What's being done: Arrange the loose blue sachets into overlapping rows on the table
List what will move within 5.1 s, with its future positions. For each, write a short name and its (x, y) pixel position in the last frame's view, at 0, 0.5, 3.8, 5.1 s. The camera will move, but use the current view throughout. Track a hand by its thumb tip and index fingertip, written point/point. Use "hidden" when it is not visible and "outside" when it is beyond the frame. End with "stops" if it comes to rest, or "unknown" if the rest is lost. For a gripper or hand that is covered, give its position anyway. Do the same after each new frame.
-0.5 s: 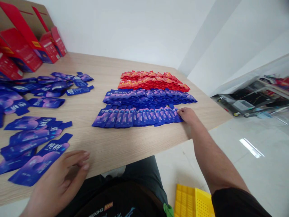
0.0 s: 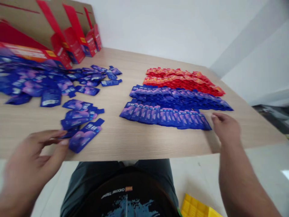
blue sachet: (85, 136) (87, 134) (208, 120) (208, 120)
blue sachet: (79, 119) (79, 119) (100, 116) (147, 131)
blue sachet: (81, 113) (81, 113) (94, 119) (129, 135)

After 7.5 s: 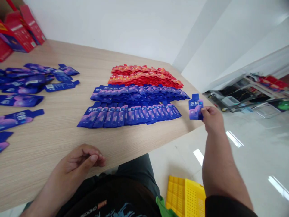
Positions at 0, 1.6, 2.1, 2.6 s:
blue sachet: (196, 109) (171, 114) (171, 114) hidden
blue sachet: (4, 142) (4, 142) outside (61, 149)
left hand: (99, 153)/(99, 158) (14, 156)/(15, 159) outside (57, 148)/(54, 147)

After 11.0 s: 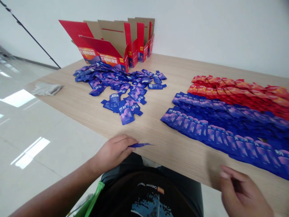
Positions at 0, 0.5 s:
blue sachet: (139, 145) (163, 143)
left hand: (134, 146)/(138, 143) (146, 135)/(145, 131)
right hand: (218, 171)/(218, 166) (165, 147)/(161, 150)

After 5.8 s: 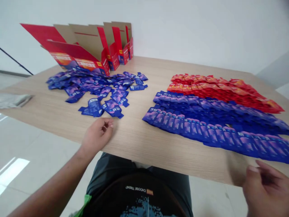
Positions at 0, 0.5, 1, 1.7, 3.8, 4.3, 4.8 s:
blue sachet: (113, 108) (116, 109) (124, 121) (139, 135) hidden outside outside
blue sachet: hidden hidden (136, 121) (146, 141) hidden hidden hidden
left hand: (112, 125)/(112, 123) (114, 112)/(116, 112) (120, 113)/(115, 120) (142, 123)/(138, 129) unknown

